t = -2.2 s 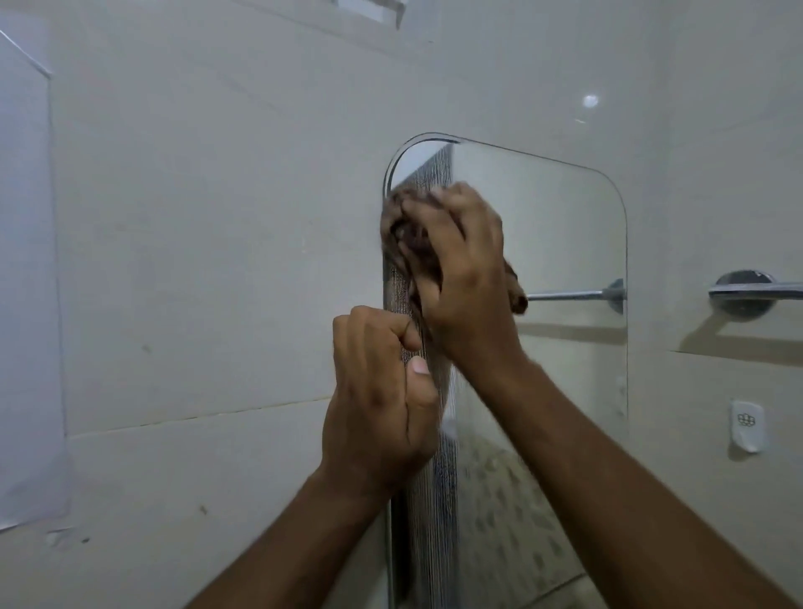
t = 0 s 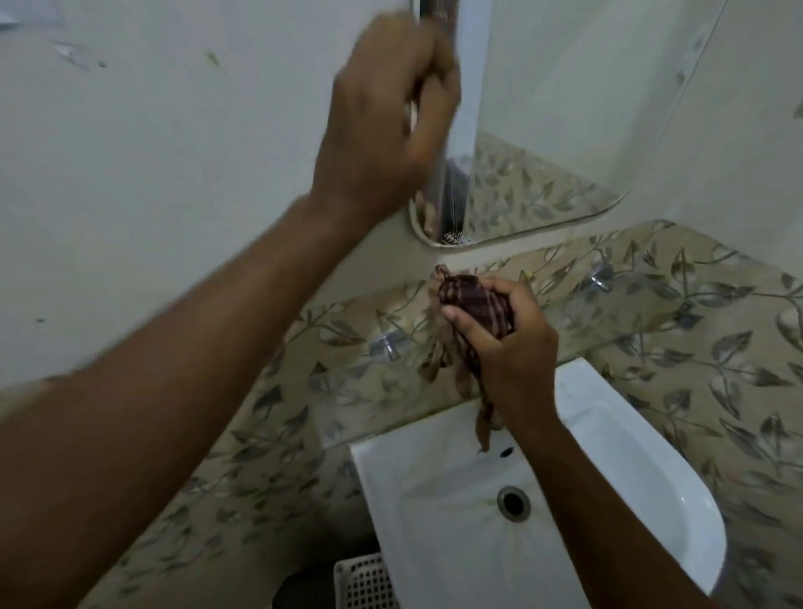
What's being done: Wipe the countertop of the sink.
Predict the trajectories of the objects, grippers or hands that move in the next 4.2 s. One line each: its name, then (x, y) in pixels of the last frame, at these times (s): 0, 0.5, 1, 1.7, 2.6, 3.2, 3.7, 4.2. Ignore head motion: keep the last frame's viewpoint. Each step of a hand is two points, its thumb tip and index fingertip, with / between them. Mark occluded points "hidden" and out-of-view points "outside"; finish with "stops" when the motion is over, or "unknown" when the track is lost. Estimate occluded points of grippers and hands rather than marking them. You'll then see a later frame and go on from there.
dark brown checked cloth: hidden (368, 375) (307, 398) (444, 343) (477, 344) (556, 315) (579, 309) (645, 289)

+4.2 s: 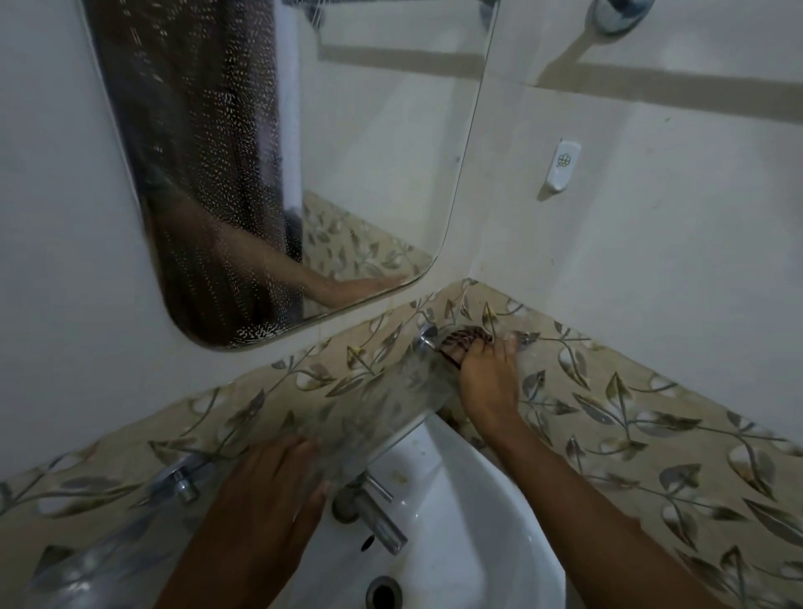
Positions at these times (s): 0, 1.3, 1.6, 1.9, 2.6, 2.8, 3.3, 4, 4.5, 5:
dark brown checked cloth: (465, 343) (447, 336) (369, 383) (347, 385) (137, 543) (99, 586) (131, 545) outside (265, 502) (353, 439)
left hand: (323, 482)/(321, 453) (295, 508)/(287, 470) (230, 534)/(222, 487) outside/(70, 570) outside outside outside outside/(51, 602) (231, 565)/(240, 512) (337, 475)/(327, 437)
right hand: (476, 368)/(483, 344) (443, 342)/(459, 328) (379, 401)/(383, 375) (350, 400)/(362, 375) (158, 586)/(175, 517) outside/(144, 543) (139, 581)/(150, 515) outside/(107, 598) (277, 527)/(288, 472) (376, 466)/(374, 426)

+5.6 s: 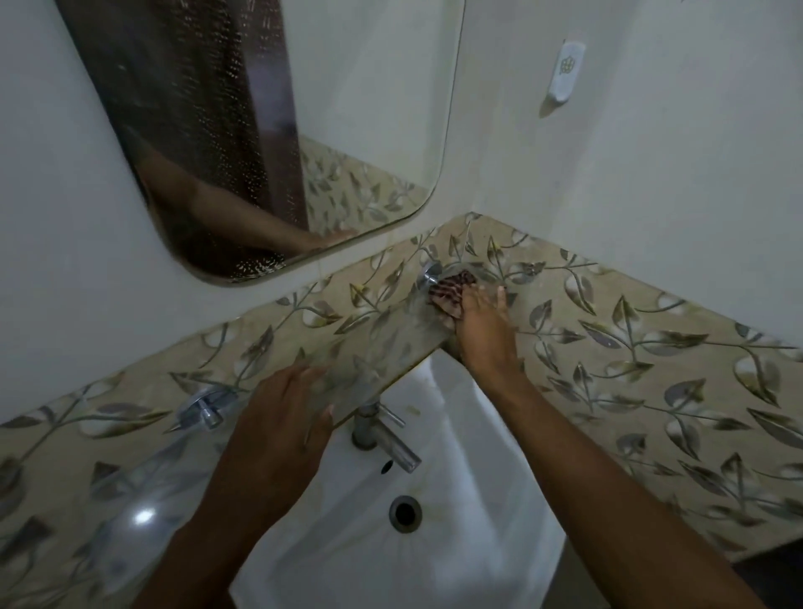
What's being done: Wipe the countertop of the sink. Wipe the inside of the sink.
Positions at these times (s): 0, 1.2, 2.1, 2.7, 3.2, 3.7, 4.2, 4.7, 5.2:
dark brown checked cloth: (453, 294) (218, 445) outside (249, 581) (265, 524) (305, 483) (271, 517) (241, 568) (244, 593)
left hand: (329, 407)/(324, 375) (117, 516)/(127, 477) outside outside/(205, 576) (225, 593)/(213, 547) (251, 564)/(238, 520) (220, 572)/(208, 540) outside/(190, 576) outside
right hand: (461, 311)/(474, 284) (248, 488)/(238, 425) outside (260, 504)/(257, 540) (222, 562)/(247, 506) (293, 489)/(284, 490) (266, 523)/(254, 528) (234, 596)/(236, 552) outside

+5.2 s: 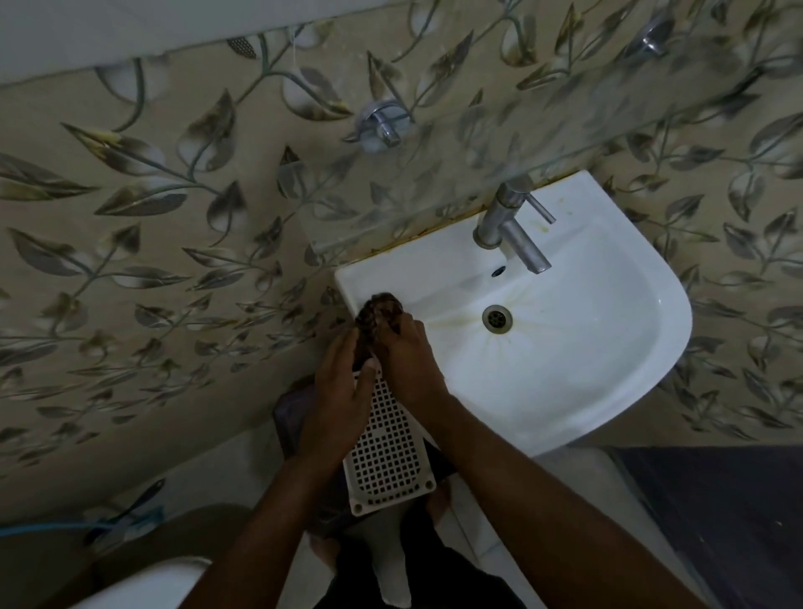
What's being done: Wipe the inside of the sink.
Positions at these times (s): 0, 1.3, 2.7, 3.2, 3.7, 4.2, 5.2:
dark brown checked cloth: (378, 320) (516, 434) (629, 367) (657, 327) (616, 221) (585, 196) (533, 215)
left hand: (371, 358)/(353, 327) (499, 443)/(496, 413) (559, 391)/(552, 358) (544, 382)/(532, 350) (543, 307)/(533, 273) (529, 287)/(521, 257) (508, 265)/(498, 237)
right hand: (360, 343)/(363, 330) (511, 455)/(510, 429) (619, 384)/(621, 363) (659, 350)/(660, 326) (616, 235)/(622, 217) (582, 209)/(586, 195) (520, 233)/(517, 208)

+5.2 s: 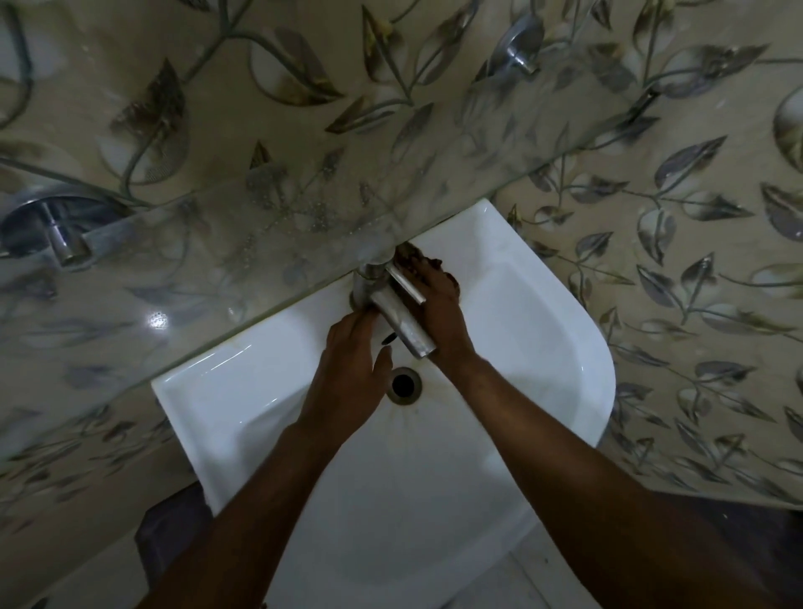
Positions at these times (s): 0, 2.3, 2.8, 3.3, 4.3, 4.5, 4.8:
dark brown checked cloth: (420, 269) (254, 399) (267, 397) (258, 432) (382, 493) (323, 501) (384, 499)
left hand: (389, 343)/(375, 305) (229, 439)/(223, 396) (243, 441)/(239, 396) (238, 442)/(239, 404) (290, 471)/(295, 435) (295, 469)/(302, 435) (335, 490)/(342, 454)
right hand: (406, 292)/(400, 261) (254, 422)/(258, 413) (269, 420)/(271, 410) (259, 463)/(246, 472) (376, 500)/(395, 511) (314, 504)/(331, 523) (386, 507)/(396, 513)

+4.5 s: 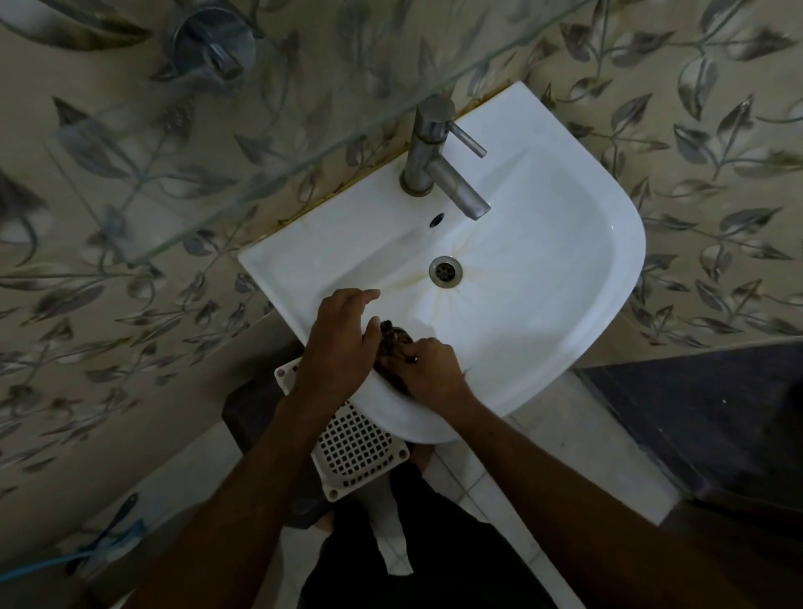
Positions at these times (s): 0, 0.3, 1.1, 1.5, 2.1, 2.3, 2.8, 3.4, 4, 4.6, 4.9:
dark brown checked cloth: (395, 353) (443, 355) (464, 364) (508, 328) (546, 273) (544, 269) (502, 277) (485, 252) (513, 192) (485, 219) (419, 274)
left hand: (375, 319)/(376, 293) (410, 334)/(412, 308) (453, 347)/(452, 326) (487, 340)/(485, 322) (484, 312)/(484, 282) (494, 305)/(491, 277) (462, 303)/(457, 278) (447, 303)/(441, 276) (429, 293)/(421, 265) (413, 294)/(405, 266) (408, 298)/(400, 274)
right hand: (389, 354)/(403, 371) (447, 359)/(453, 367) (459, 369)/(466, 379) (523, 344)/(518, 346) (568, 294)/(565, 288) (573, 280)/(566, 266) (520, 297)/(517, 286) (497, 268)/(496, 249) (520, 232)/(521, 192) (484, 239)/(483, 219) (420, 289)/(412, 279)

